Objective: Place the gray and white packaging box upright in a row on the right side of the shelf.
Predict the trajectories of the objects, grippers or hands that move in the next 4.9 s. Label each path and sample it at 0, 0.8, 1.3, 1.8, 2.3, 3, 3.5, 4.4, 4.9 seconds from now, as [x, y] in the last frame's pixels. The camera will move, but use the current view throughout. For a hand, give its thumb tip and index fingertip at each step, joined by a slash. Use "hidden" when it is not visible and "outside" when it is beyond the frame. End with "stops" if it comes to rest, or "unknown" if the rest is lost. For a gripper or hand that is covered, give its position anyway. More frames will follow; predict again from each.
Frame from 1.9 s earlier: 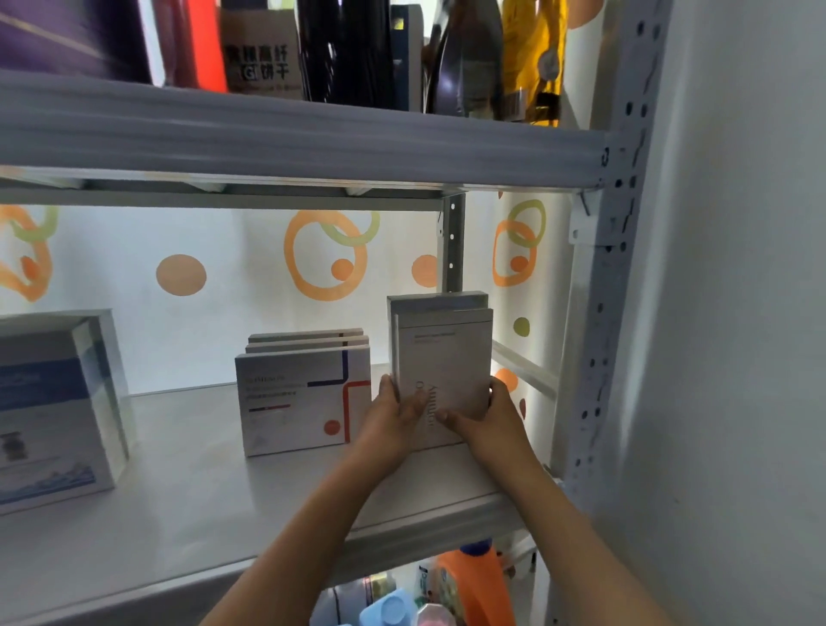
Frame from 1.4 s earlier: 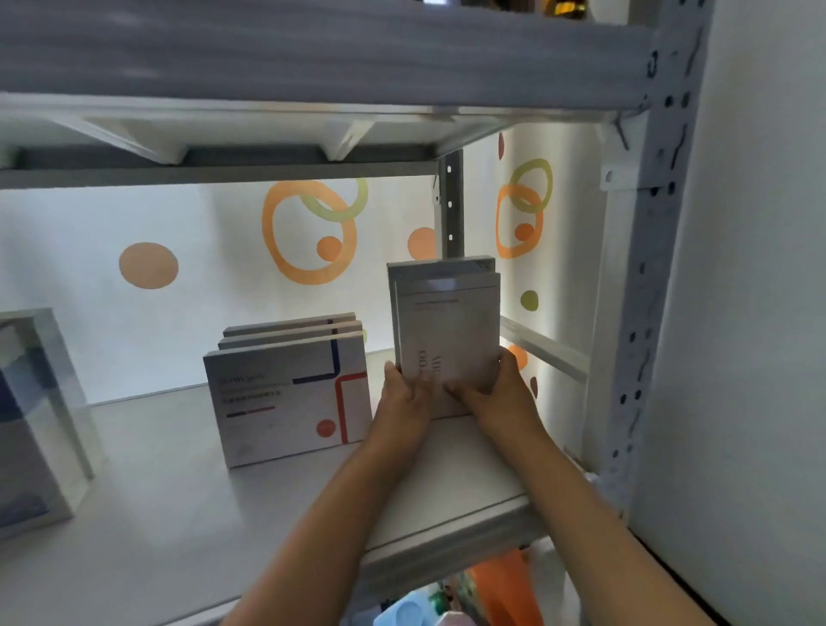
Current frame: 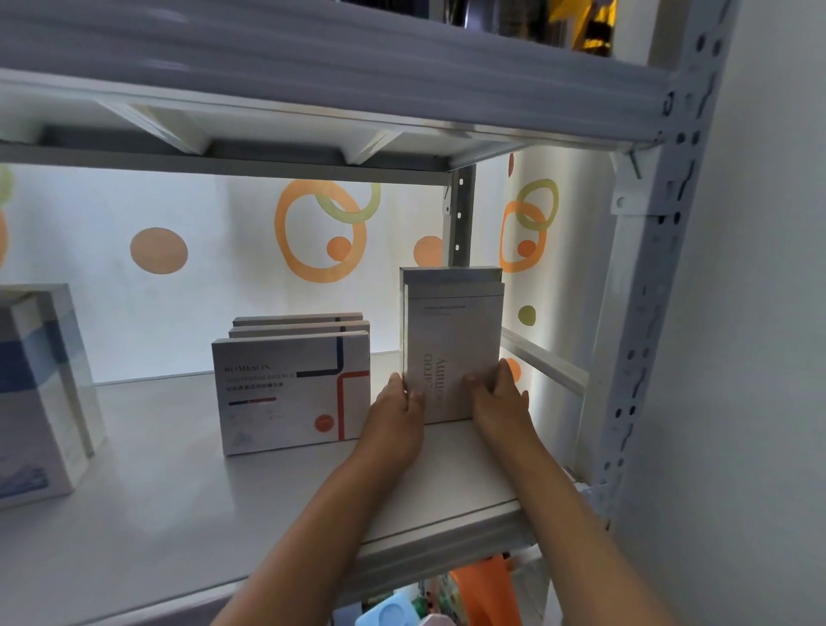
left hand: [417, 384]/[422, 383] [410, 374]/[410, 364] [413, 378]/[416, 354] [430, 387]/[438, 360] [428, 391]/[435, 355] [432, 395]/[442, 357] [435, 394]/[442, 353] [436, 398]/[444, 357] [430, 404]/[443, 362]
right hand: [473, 372]/[490, 358] [473, 373]/[491, 357] [473, 373]/[481, 361] [474, 376]/[483, 363] [474, 375]/[483, 363] [479, 371]/[486, 363] [480, 365]/[493, 362] [472, 404]/[493, 380] [468, 402]/[469, 358]

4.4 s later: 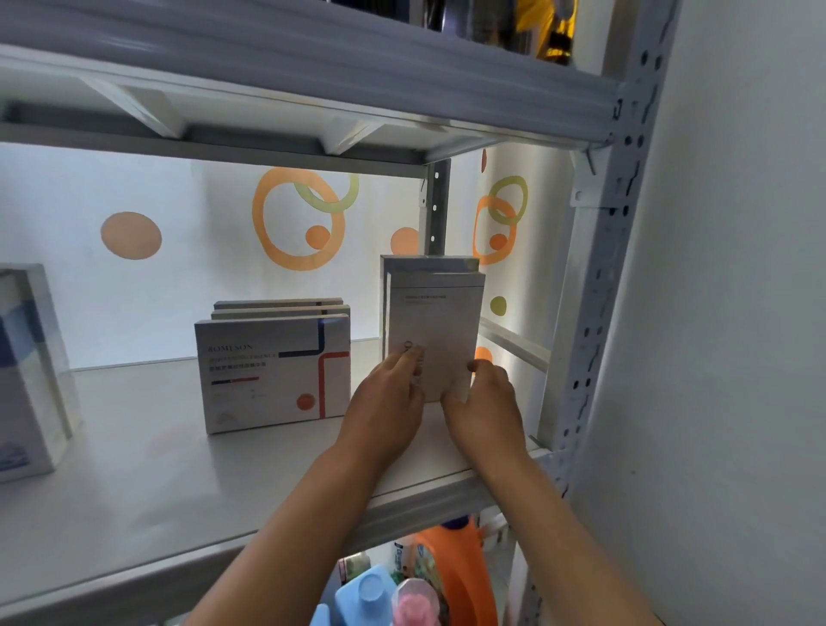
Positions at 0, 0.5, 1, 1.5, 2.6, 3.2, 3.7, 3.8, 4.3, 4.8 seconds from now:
white slim packaging box: [434, 337] [438, 339] [430, 335] [424, 334] [414, 358] [410, 358] [417, 354] [414, 355] [415, 368] [428, 365]
gray and gold packaging box: [427, 325] [427, 325] [426, 323] [420, 323] [412, 363] [407, 364] [414, 359] [411, 360] [411, 372] [421, 362]
white box with red and blue lines: [275, 373] [275, 373] [275, 373] [275, 373] [275, 373] [275, 373] [275, 373] [275, 373] [275, 373] [260, 433]
left hand: [413, 375]/[421, 338] [408, 380]/[420, 341] [396, 381]/[400, 333] [394, 384]/[394, 336] [401, 386]/[404, 353] [409, 386]/[387, 355] [401, 358]/[380, 366] [397, 353]/[377, 367] [402, 367]/[381, 387] [417, 377]/[388, 382]
right hand: [447, 382]/[466, 360] [443, 379]/[444, 339] [443, 295]/[453, 257] [390, 246]/[403, 268] [401, 300]/[405, 294] [418, 341]/[440, 344] [430, 339]/[436, 348] [427, 348]/[440, 353] [434, 351]/[463, 372] [441, 354]/[451, 376]

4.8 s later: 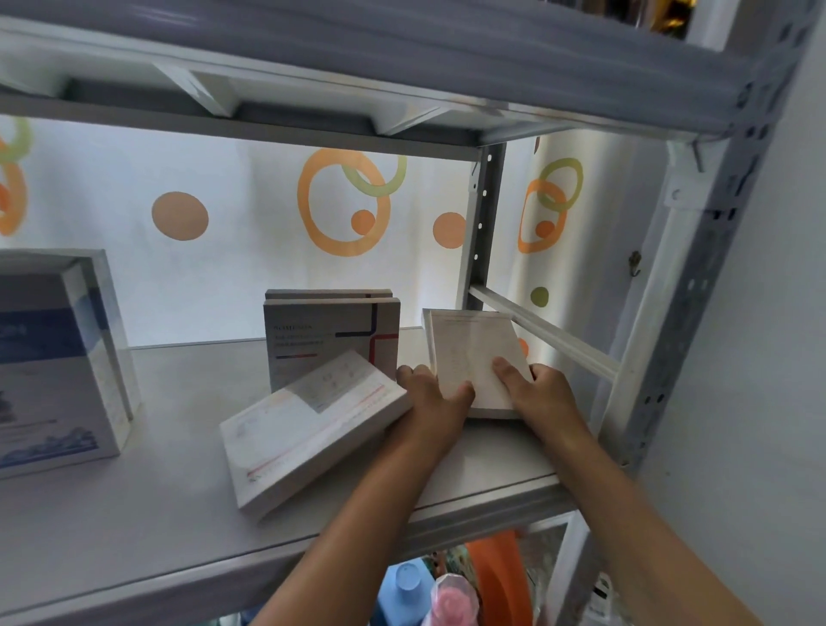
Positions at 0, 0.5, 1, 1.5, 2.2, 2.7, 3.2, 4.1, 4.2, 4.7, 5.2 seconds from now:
white slim packaging box: [479, 365] [481, 343] [486, 340] [505, 337] [511, 337] [522, 345] [503, 337] [500, 339] [500, 339] [504, 342] [507, 342]
gray and gold packaging box: [474, 363] [478, 316] [484, 325] [500, 323] [505, 325] [506, 323] [500, 324] stops
white box with red and blue lines: [312, 428] [310, 435] [316, 436] [320, 437] [317, 455] stops
left hand: [469, 378]/[436, 380] [455, 381]/[424, 336] [461, 363]/[423, 330] [484, 371]/[443, 329] [496, 375]/[455, 324] [485, 374]/[459, 318] [469, 349]/[460, 320] [469, 367]/[442, 316] [471, 368]/[442, 317] [470, 369]/[440, 321] [473, 367]/[441, 324]
right hand: [494, 355]/[501, 376] [484, 353]/[495, 338] [491, 363]/[503, 350] [521, 363]/[521, 359] [525, 366]/[520, 364] [536, 371]/[534, 376] [526, 342]/[530, 342] [513, 357]/[521, 353] [513, 357]/[522, 354] stops

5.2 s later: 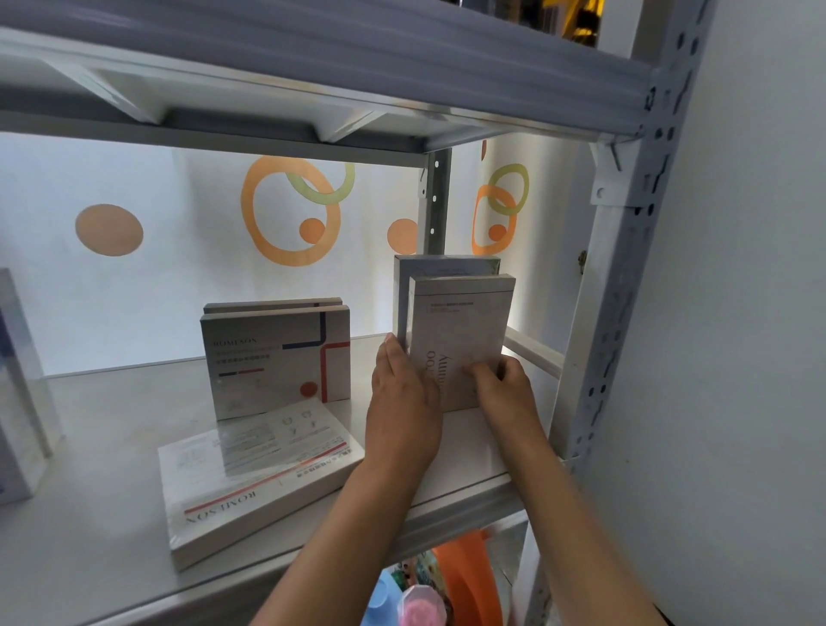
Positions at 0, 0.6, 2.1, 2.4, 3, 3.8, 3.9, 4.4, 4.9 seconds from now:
left hand: [425, 371]/[392, 329] [427, 366]/[391, 327] [413, 367]/[397, 341] [424, 339]/[382, 336] [420, 349]/[390, 326] [439, 347]/[385, 304] [437, 352]/[383, 309] [412, 353]/[375, 313] [414, 339]/[375, 299]
right hand: [471, 361]/[477, 355] [474, 361]/[477, 351] [456, 361]/[469, 350] [481, 338]/[486, 334] [490, 337]/[484, 351] [491, 346]/[502, 342] [490, 351]/[502, 349] [489, 333]/[508, 337] [465, 341]/[499, 307]

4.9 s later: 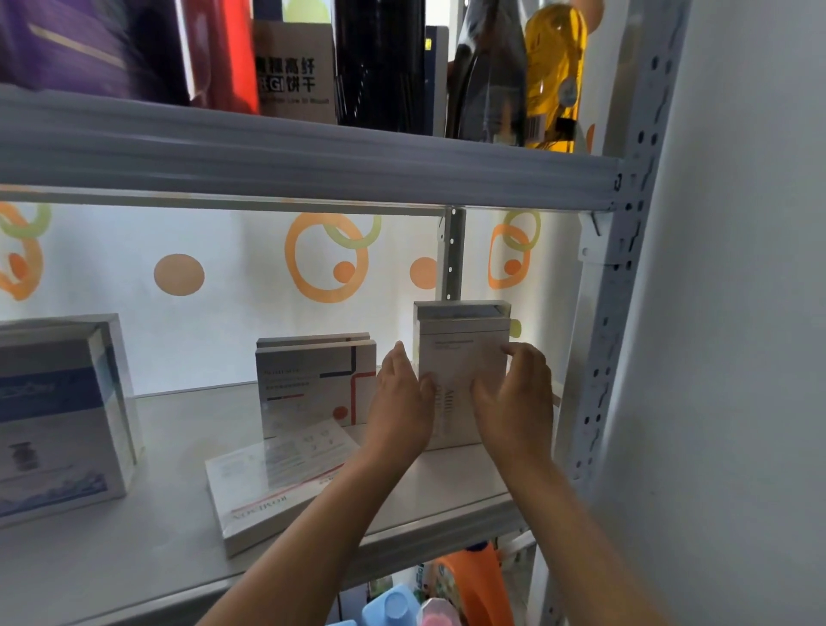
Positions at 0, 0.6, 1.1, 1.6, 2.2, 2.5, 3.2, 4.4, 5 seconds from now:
white slim packaging box: [462, 383] [464, 383] [465, 385] [466, 388] [462, 386] [458, 388] [357, 375] hidden hidden
gray and gold packaging box: [460, 368] [460, 368] [460, 368] [460, 368] [459, 369] [458, 370] [465, 372] [473, 376] [482, 375]
white box with red and blue lines: [283, 480] [283, 480] [283, 480] [283, 480] [283, 480] [283, 480] [240, 490] stops
left hand: [430, 371]/[398, 336] [431, 370]/[396, 335] [434, 376]/[398, 339] [428, 385]/[391, 346] [440, 384]/[424, 362] [423, 389]/[417, 386] [330, 383]/[321, 384] [427, 379]/[452, 382] [434, 370]/[441, 363]
right hand: [475, 374]/[504, 344] [461, 379]/[472, 348] [460, 380]/[467, 353] [457, 382]/[464, 358] [482, 304]/[482, 284] [471, 311]/[461, 306] [479, 313]/[469, 306] [487, 324]/[482, 322] [491, 325]/[485, 298]

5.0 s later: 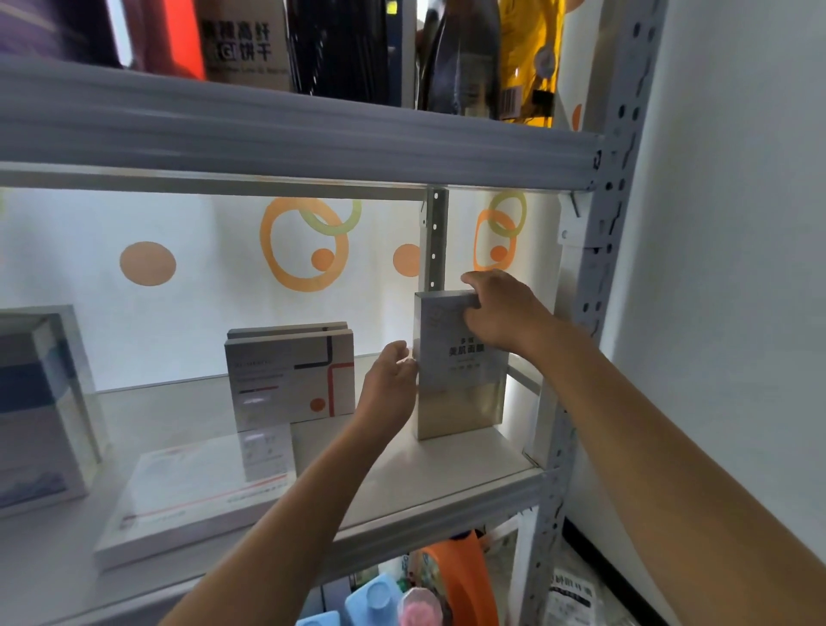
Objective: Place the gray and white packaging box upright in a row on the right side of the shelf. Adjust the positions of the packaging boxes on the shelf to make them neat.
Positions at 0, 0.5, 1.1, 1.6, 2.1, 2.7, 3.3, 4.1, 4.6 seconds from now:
white box with red and blue lines: [200, 490] [200, 490] [200, 490] [191, 501] [210, 432] [284, 391] [291, 386] [295, 436] [303, 460]
white box with red and blue lines: [292, 379] [292, 379] [292, 379] [292, 379] [292, 379] [292, 379] [299, 378] [309, 420] [317, 438]
white box with red and blue lines: [289, 370] [289, 370] [289, 370] [289, 370] [289, 370] [289, 370] [293, 367] [301, 413] [310, 429]
left hand: [412, 359]/[420, 351] [409, 354]/[402, 336] [243, 405]/[245, 365] [180, 553]/[157, 460] [169, 464]/[149, 402] [234, 380]/[231, 377] [287, 397]/[263, 358] [294, 443]/[272, 407] [300, 463]/[249, 412]
right hand: [470, 312]/[465, 285] [466, 310]/[452, 269] [318, 399]/[298, 357] [270, 460]/[284, 446] [350, 391]/[318, 390] [346, 373]/[344, 378] [331, 401]/[323, 367] [341, 444]/[331, 416] [351, 464]/[354, 429]

